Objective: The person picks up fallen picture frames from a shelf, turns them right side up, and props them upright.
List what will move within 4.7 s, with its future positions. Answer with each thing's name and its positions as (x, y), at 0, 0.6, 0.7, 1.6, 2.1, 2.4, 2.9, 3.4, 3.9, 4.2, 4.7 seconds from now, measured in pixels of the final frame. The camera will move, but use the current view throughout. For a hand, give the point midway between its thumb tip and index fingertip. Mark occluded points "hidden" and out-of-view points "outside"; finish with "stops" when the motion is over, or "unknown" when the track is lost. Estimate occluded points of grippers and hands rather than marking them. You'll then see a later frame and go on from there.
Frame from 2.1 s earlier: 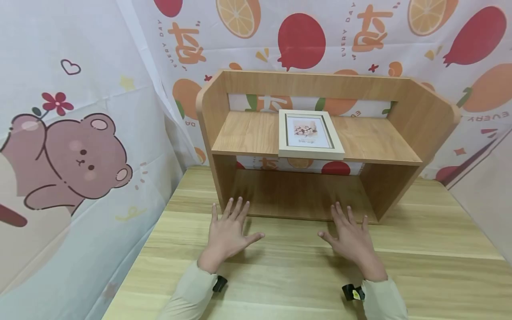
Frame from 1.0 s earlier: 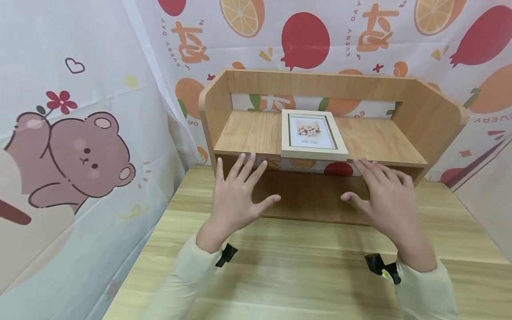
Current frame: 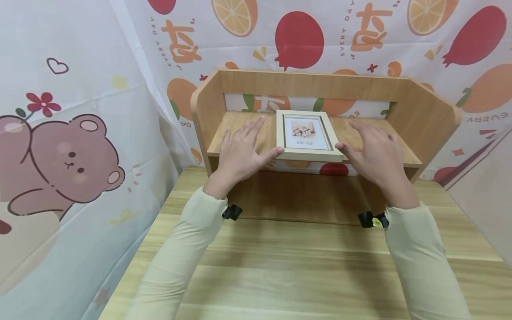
left hand: (260, 133) (263, 132) (263, 132) (267, 138) stops
right hand: (329, 131) (321, 137) (320, 138) (318, 140) (319, 139) (319, 139) (320, 140) (320, 139) (321, 139) (321, 138) (322, 135)

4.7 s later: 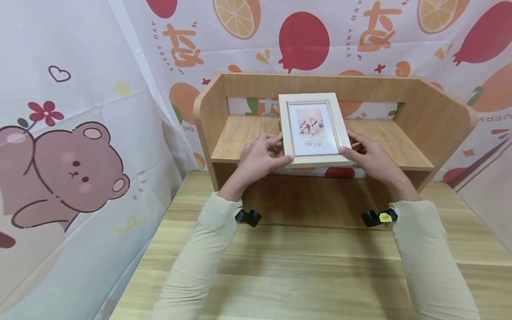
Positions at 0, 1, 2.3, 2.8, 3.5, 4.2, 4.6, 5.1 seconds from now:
cream picture frame with flower print: (313, 128) (315, 123) (318, 116) (319, 113) (320, 108) stops
left hand: (275, 144) (279, 140) (280, 135) stops
right hand: (329, 138) (330, 133) (333, 127) (335, 125) stops

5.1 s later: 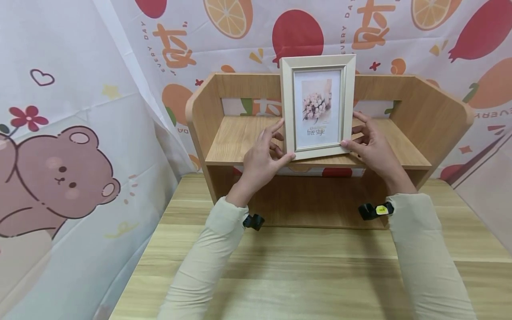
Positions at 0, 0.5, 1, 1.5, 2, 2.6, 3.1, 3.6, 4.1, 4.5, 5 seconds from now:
cream picture frame with flower print: (318, 108) (318, 107) (319, 106) (323, 105) (325, 105) (328, 105) stops
left hand: (277, 137) (277, 138) (280, 140) (284, 140) (286, 141) stops
right hand: (334, 125) (333, 124) (333, 121) (335, 120) (333, 118) (330, 119) stops

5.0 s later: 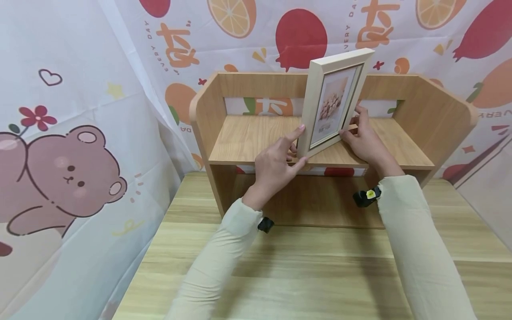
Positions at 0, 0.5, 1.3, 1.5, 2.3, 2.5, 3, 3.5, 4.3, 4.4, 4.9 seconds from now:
right hand: (332, 116) (334, 116) (338, 116) (340, 116) (343, 62) (329, 57) (312, 64) (308, 69) stops

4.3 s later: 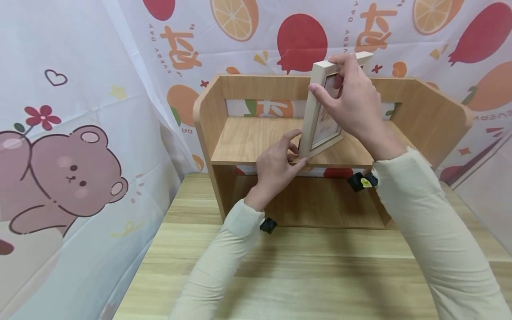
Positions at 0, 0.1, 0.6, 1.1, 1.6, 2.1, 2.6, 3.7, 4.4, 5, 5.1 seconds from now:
cream picture frame with flower print: (330, 107) (330, 107) (331, 106) (332, 107) (332, 106) (335, 107) (335, 107) (340, 106) stops
left hand: (291, 145) (292, 145) (296, 145) (301, 146) (305, 147) (310, 147) (313, 147) (318, 147) (321, 147) stops
right hand: (309, 73) (310, 73) (311, 73) (318, 72) (321, 72) (326, 73) (327, 73) (333, 72) (332, 74) (337, 74) (338, 74)

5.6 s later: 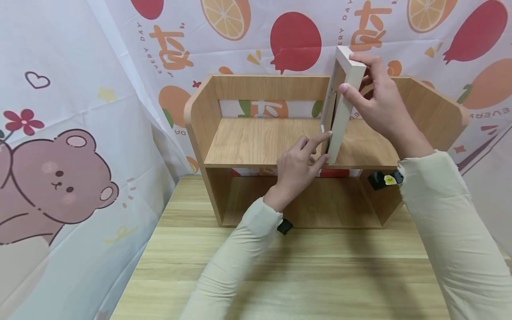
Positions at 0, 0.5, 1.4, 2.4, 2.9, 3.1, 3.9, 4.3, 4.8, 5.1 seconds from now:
cream picture frame with flower print: (339, 106) (339, 106) (335, 105) (323, 107) stops
left hand: (318, 145) (315, 143) (297, 139) (277, 137) (275, 138) (275, 139) (275, 138) (273, 137) stops
right hand: (332, 72) (332, 72) (327, 72) (302, 74) (296, 75) (296, 76) (302, 69) stops

